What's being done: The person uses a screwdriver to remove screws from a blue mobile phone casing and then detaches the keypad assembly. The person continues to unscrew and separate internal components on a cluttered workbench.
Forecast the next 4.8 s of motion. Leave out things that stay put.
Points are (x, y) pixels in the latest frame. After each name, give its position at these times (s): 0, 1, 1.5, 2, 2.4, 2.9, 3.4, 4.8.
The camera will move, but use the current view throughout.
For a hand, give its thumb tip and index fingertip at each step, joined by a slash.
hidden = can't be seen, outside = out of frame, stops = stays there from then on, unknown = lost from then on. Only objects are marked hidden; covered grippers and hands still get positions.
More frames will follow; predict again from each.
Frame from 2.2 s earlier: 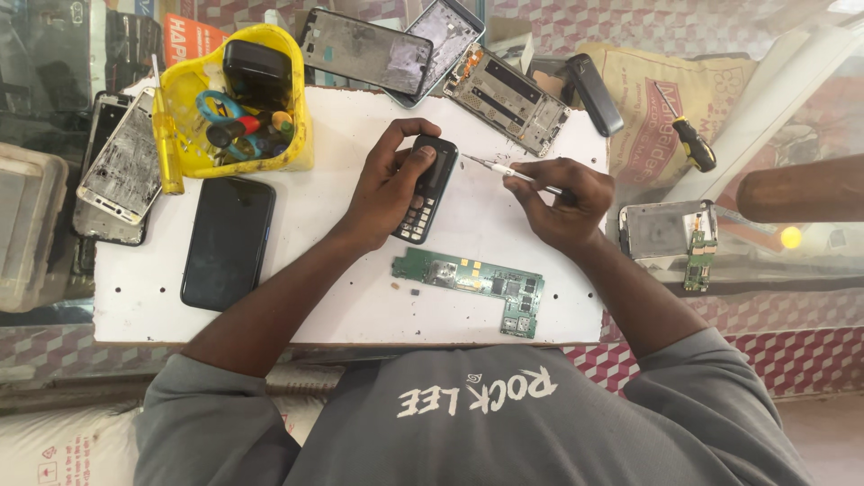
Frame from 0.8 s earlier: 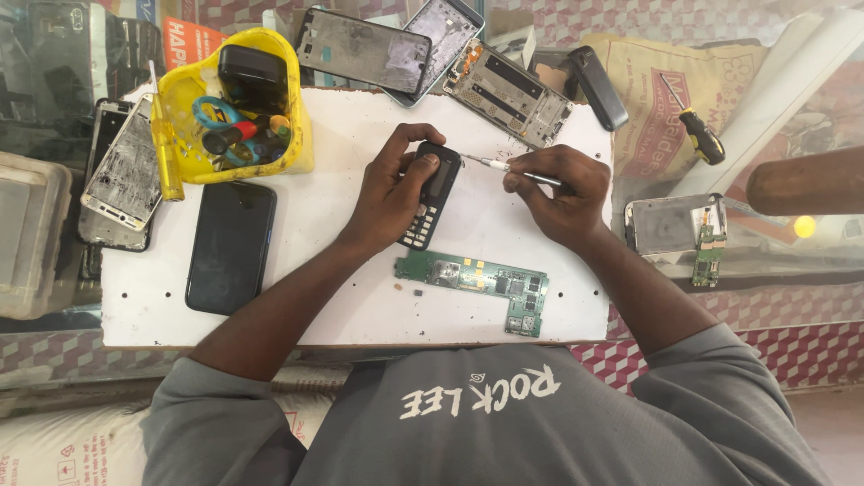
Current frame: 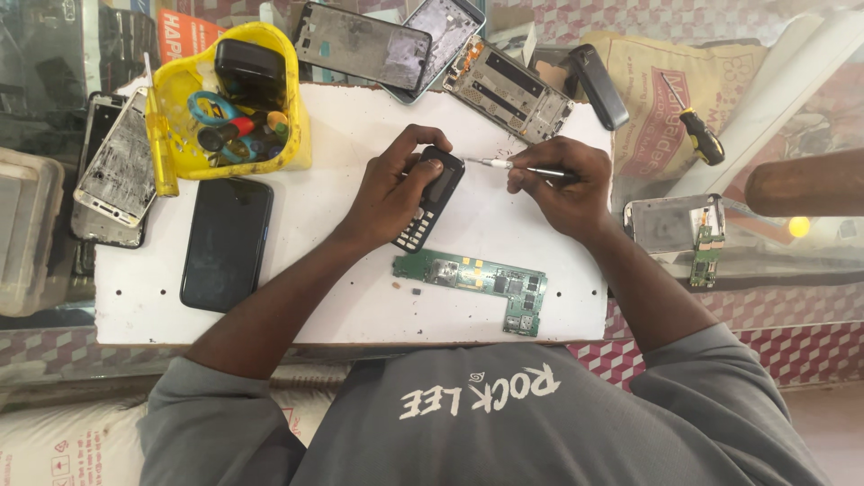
blue mobile phone body: (431, 198) (422, 192) (416, 188) (415, 188) (414, 185) (410, 183) (414, 186) (402, 171)
black keypad front cover: (431, 200) (423, 193) (416, 188) (415, 188) (414, 185) (410, 183) (414, 186) (402, 171)
thin screwdriver with white band: (518, 167) (505, 182) (493, 194) (481, 209) (475, 216) (476, 212) (479, 201) (469, 235)
left hand: (435, 165)/(444, 148) (423, 152)/(429, 138) (449, 156)/(428, 133) (448, 156)/(427, 135) (443, 152)/(422, 132) (439, 147)/(419, 128) (442, 150)/(422, 132) (424, 131)/(400, 117)
right hand: (513, 172)/(519, 166) (498, 189)/(508, 185) (486, 202)/(490, 194) (483, 218)/(484, 204) (477, 227)/(463, 204) (479, 221)/(466, 199) (481, 212)/(470, 188) (471, 241)/(452, 222)

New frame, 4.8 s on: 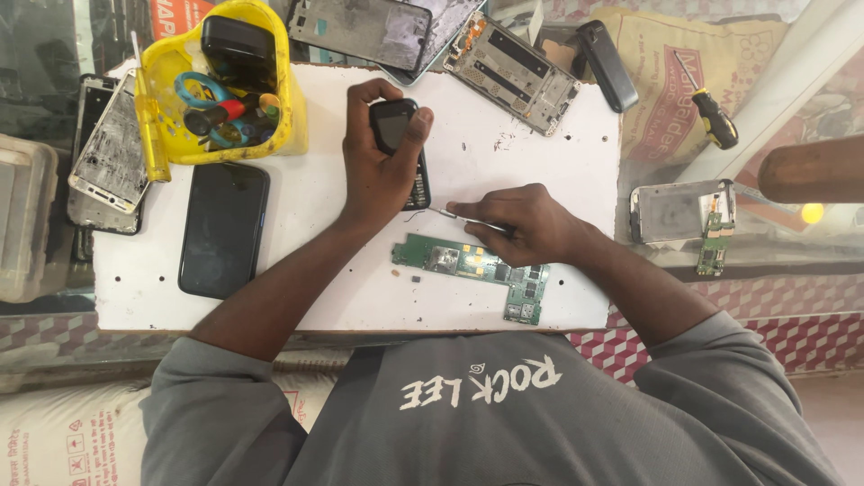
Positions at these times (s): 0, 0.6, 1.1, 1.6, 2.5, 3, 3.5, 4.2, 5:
blue mobile phone body: (402, 155) (424, 137) (417, 133) (411, 127) (460, 167) (462, 150) (454, 141) (446, 124) (460, 169)
black keypad front cover: (402, 155) (423, 137) (417, 133) (411, 127) (467, 178) (463, 161) (453, 156) (482, 154) (482, 154)
thin screwdriver with white band: (471, 221) (514, 167) (512, 150) (492, 187) (517, 148) (524, 144) (525, 152) (538, 147) (525, 154)
left hand: (425, 114)/(400, 99) (439, 128)/(384, 89) (422, 120)/(399, 105) (408, 106)/(381, 102) (461, 169)/(445, 162) (441, 145)/(430, 143) (418, 131)/(431, 117) (417, 116)/(428, 102) (448, 160)/(472, 131)
right hand: (473, 228)/(454, 208) (504, 168)/(496, 148) (512, 160)/(502, 136) (490, 198)/(478, 173) (501, 163)/(505, 139) (502, 163)/(513, 130) (503, 161)/(514, 139) (526, 144)/(541, 140) (495, 162)/(508, 125)

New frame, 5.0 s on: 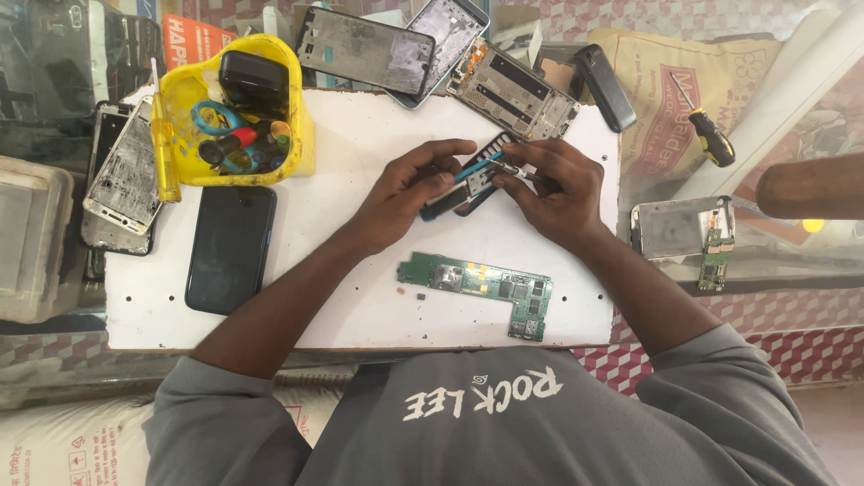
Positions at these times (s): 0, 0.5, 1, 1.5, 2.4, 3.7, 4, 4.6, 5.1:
blue mobile phone body: (462, 186) (447, 159) (440, 162) (439, 171) (438, 169) (440, 162) (440, 161) (445, 166) (439, 169)
thin screwdriver with white band: (525, 171) (543, 164) (526, 170) (508, 180) (514, 186) (514, 171) (515, 170) (520, 179) (514, 179)
left hand: (450, 178)/(473, 150) (428, 140)/(447, 133) (446, 158)/(450, 135) (447, 169)/(453, 146) (439, 163)/(444, 145) (443, 155)/(440, 134) (445, 157)/(440, 135) (448, 163)/(443, 141) (445, 159)/(442, 146)
right hand: (496, 180)/(509, 144) (522, 160)/(521, 151) (516, 171)/(521, 163) (517, 181)/(515, 187) (514, 187)/(517, 180) (515, 178)/(521, 170) (514, 176)/(521, 171) (510, 179)/(517, 181) (514, 183)/(521, 179)

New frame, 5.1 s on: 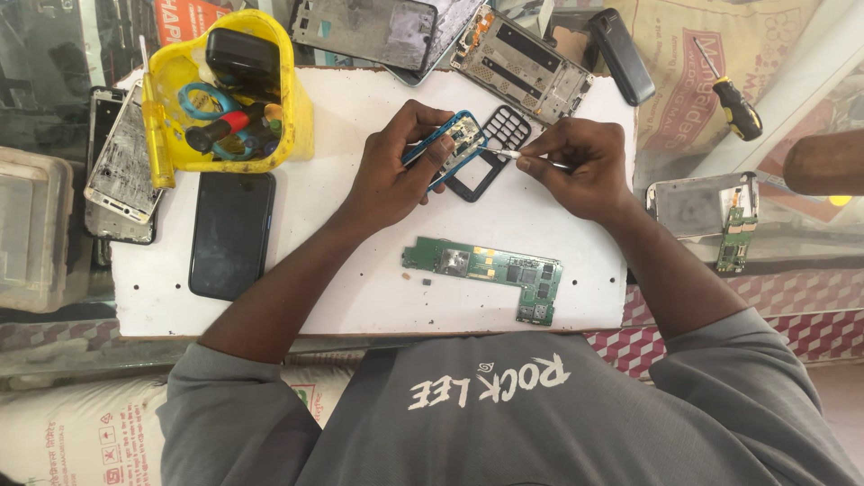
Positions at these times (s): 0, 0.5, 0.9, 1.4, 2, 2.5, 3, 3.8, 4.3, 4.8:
left hand: (451, 138)/(448, 124) (441, 131)/(445, 115) (439, 127)/(440, 91) (442, 134)/(445, 98) (446, 138)/(445, 105) (446, 136)/(450, 99) (441, 131)/(452, 111) (433, 129)/(448, 105) (431, 129)/(444, 91) (433, 133)/(440, 87)
right hand: (524, 161)/(532, 156) (523, 157)/(528, 153) (520, 159)/(529, 155) (514, 162)/(522, 157) (514, 165)/(516, 162) (515, 162)/(521, 160) (516, 163)/(523, 156) (514, 158)/(518, 152) (503, 165)/(511, 160) (504, 166)/(514, 174)

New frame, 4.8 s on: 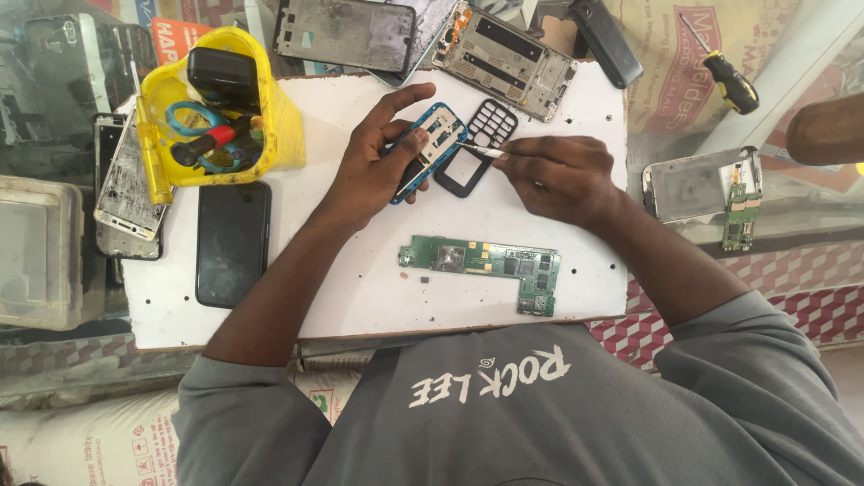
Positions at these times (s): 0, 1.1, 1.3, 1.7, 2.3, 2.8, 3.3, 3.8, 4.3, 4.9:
thin screwdriver with white band: (501, 155) (504, 153) (516, 148) (516, 149) (511, 150) (513, 149) (516, 141) (518, 140) (516, 142) (522, 146)
left hand: (424, 133)/(429, 87) (433, 137)/(440, 91) (427, 133)/(432, 86) (424, 129)/(441, 114) (421, 124)/(432, 149) (420, 123)/(433, 142) (412, 118)/(430, 136) (419, 123)/(437, 139) (426, 131)/(440, 142) (424, 133)/(441, 150)
right hand: (498, 161)/(508, 167) (504, 156)/(514, 164) (504, 154)/(516, 147) (513, 152)/(522, 145) (508, 152)/(517, 145) (506, 156)/(517, 148) (512, 150)/(522, 145) (512, 147)/(525, 147) (513, 150)/(524, 156) (516, 151)/(528, 148)

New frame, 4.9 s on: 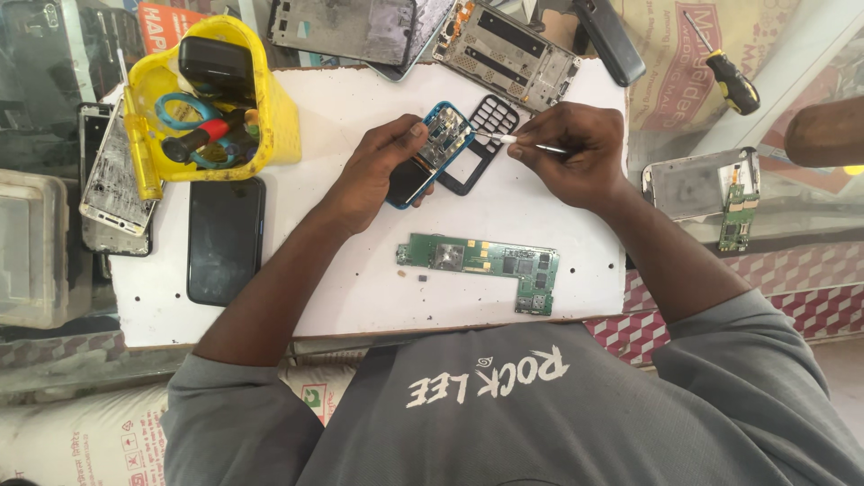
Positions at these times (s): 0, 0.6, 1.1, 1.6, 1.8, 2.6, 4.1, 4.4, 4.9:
blue mobile phone body: (429, 154) (428, 153) (443, 154) (441, 157) (440, 155) (421, 133) (442, 144) stops
thin screwdriver with white band: (521, 142) (517, 140) (521, 155) (516, 156) (512, 151) (501, 164) (488, 181) (488, 180) (504, 155)
left hand: (423, 127)/(439, 145) (422, 127)/(440, 135) (428, 143)/(454, 146) (423, 142)/(449, 149) (422, 140)/(449, 146) (400, 102)/(430, 102) (417, 118)/(456, 115) stops
right hand: (515, 147)/(528, 144) (518, 145)/(529, 140) (516, 162)/(531, 166) (512, 160)/(528, 172) (513, 158)/(530, 172) (498, 172)/(497, 154) (497, 186)/(493, 177) (503, 181)/(496, 175) (510, 161)/(508, 146)

